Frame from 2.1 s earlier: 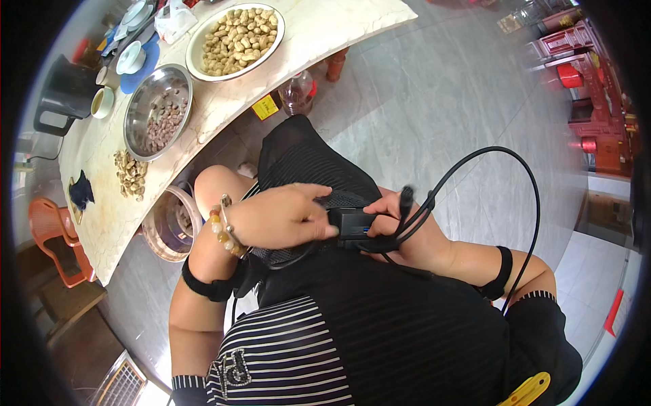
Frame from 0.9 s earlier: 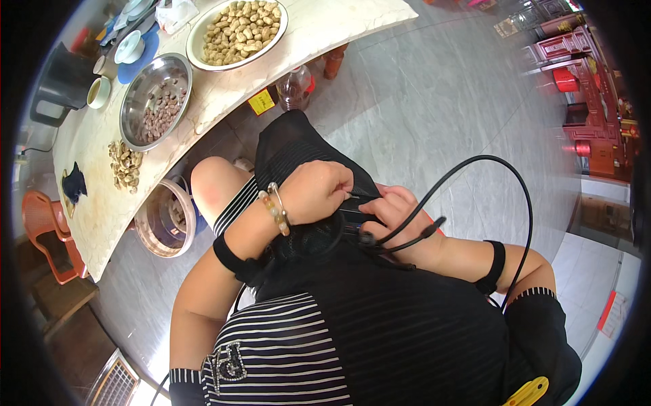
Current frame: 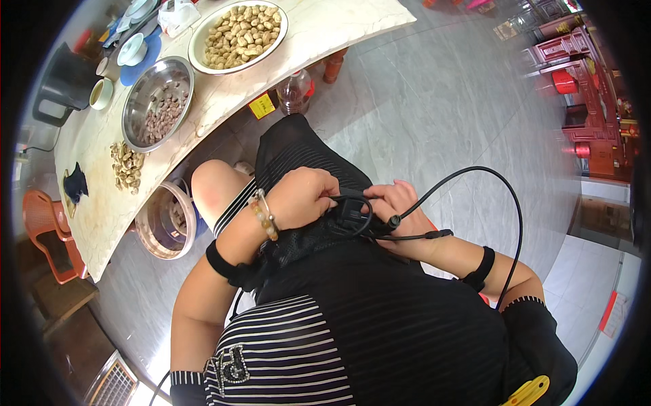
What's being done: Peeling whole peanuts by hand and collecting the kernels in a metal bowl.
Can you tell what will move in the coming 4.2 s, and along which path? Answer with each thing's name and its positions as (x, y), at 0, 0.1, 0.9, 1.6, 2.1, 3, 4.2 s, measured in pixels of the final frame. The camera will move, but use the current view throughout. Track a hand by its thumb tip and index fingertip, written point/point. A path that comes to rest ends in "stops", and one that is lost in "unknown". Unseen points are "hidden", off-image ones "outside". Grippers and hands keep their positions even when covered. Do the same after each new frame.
left hand: (329, 202)/(330, 196) (329, 207)/(331, 202) (294, 227)/(288, 222) (337, 222)/(337, 215) (320, 205)/(320, 198) (346, 237)/(335, 218) (361, 182)/(361, 183)
right hand: (374, 232)/(368, 212) (372, 229)/(371, 204) (396, 232)/(387, 190) (387, 223)/(377, 201) (422, 267)/(418, 231) (413, 263)/(408, 251) (384, 226)/(376, 201)

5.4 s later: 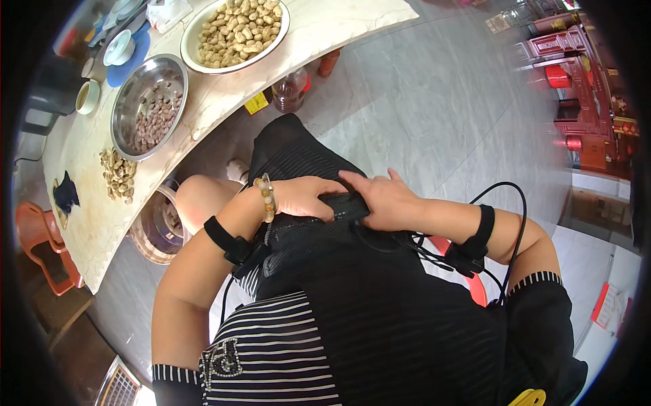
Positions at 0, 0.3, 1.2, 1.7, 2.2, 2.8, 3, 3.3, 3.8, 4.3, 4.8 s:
left hand: (328, 223)/(347, 201) (307, 213)/(318, 193) (322, 227)/(311, 210) (320, 217)/(306, 206) (315, 210)/(301, 203) (323, 213)/(308, 209) (330, 217)/(320, 208) (340, 234)/(341, 224) (357, 241)/(349, 233) (362, 243)/(350, 233) (356, 241)/(351, 230)
right hand: (363, 221)/(345, 176) (354, 208)/(320, 188) (332, 207)/(341, 203) (357, 214)/(359, 208) (386, 248)/(389, 235) (385, 232)/(382, 224) (391, 235)/(375, 226) (392, 232)/(385, 224) (390, 236)/(385, 231) (390, 241)/(377, 196) (381, 236)/(381, 198)

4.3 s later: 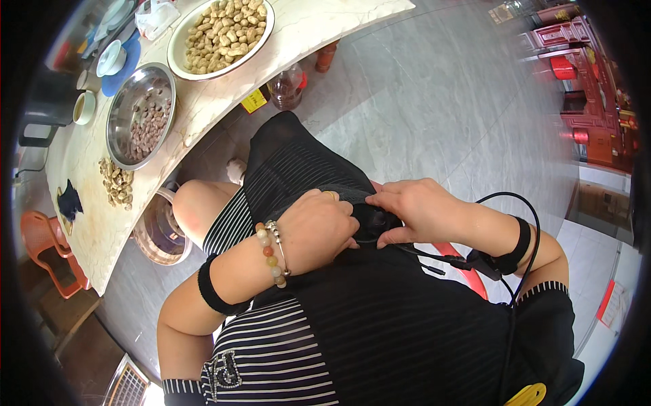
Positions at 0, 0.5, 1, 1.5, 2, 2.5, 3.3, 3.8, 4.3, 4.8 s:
left hand: (354, 247)/(342, 236) (348, 245)/(341, 234) (308, 222)/(301, 201) (308, 221)/(295, 210) (311, 217)/(295, 207) (305, 224)/(294, 214) (250, 308)/(250, 310) (249, 300)/(247, 304) (226, 246)/(212, 255) (319, 203)/(307, 200)
right hand: (384, 244)/(371, 198) (375, 239)/(375, 200) (365, 233)/(346, 206) (340, 204)/(316, 206) (339, 206)/(345, 196) (397, 219)/(396, 213) (315, 216)/(327, 200) (317, 186)/(335, 180) (355, 184)/(377, 192) (445, 264)/(456, 267)

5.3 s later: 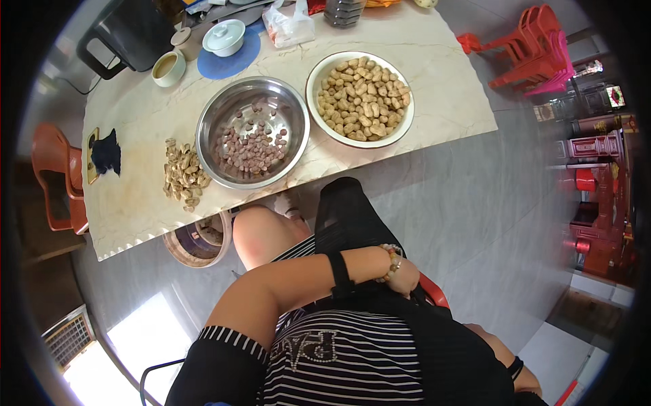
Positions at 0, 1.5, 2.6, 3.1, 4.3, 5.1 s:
peanut in shell: hidden hidden hidden (375, 128) (320, 145) (238, 108)
left hand: (403, 301)/(396, 292) (327, 268)/(321, 266) (336, 305)/(339, 306) (335, 294)/(350, 295) (307, 154)/(329, 152) (223, 109)/(245, 100)
right hand: (479, 324)/(480, 324) (371, 131)/(382, 122) (429, 332)/(428, 332) (379, 130)/(384, 125) (325, 159)/(318, 159) (238, 115)/(237, 126)

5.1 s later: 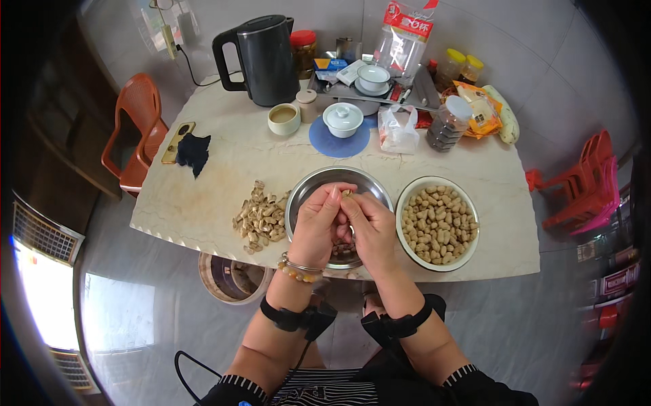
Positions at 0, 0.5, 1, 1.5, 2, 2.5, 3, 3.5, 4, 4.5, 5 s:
peanut in shell: (346, 194) (337, 197) (338, 201) (336, 199) (323, 197) (332, 203) (296, 188) (261, 185) hidden hidden hidden
peanut in shell: hidden hidden hidden hidden hidden hidden hidden hidden hidden (412, 207) (365, 215)
left hand: (334, 188)/(353, 189) (321, 187)/(342, 193) (324, 190)/(339, 196) (325, 193)/(336, 197) (312, 189)/(326, 193) (319, 190)/(333, 197) (286, 181)/(298, 183) (260, 187)/(254, 184) (316, 202)/(315, 197) (356, 220)/(357, 207) (355, 213)/(363, 221)
right hand: (345, 200)/(338, 207) (340, 202)/(332, 216) (343, 205)/(340, 198) (341, 207)/(344, 205) (334, 211)/(333, 197) (335, 214)/(339, 206) (349, 207)/(351, 200) (427, 217)/(435, 211) (435, 215)/(440, 207) (414, 207)/(414, 193) (369, 211)/(359, 193)

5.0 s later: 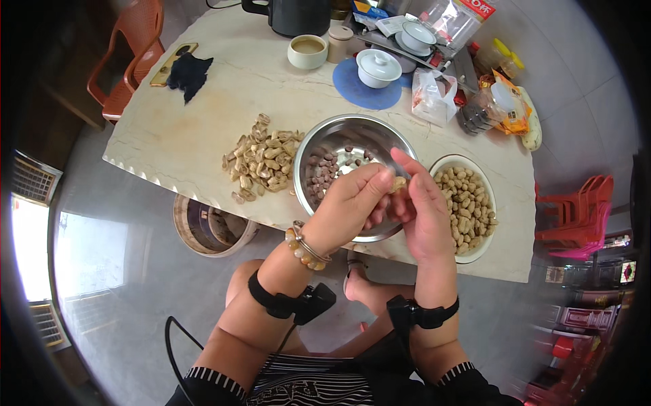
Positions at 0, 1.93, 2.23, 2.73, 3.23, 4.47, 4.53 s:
peanut in shell: (399, 184) (355, 174) (358, 174) (360, 169) (369, 161) (360, 154) (361, 155)
left hand: (391, 179)/(394, 190) (355, 149)/(377, 161) (357, 152)/(377, 161) (356, 150)/(377, 154) (340, 146)/(367, 153) (344, 155)/(356, 162) (348, 155)/(360, 162)
right hand: (408, 180)/(394, 155) (361, 168)/(348, 170) (362, 169)/(350, 174) (370, 164)/(352, 166) (377, 160)/(357, 145) (368, 163)/(364, 147) (362, 165)/(360, 151)

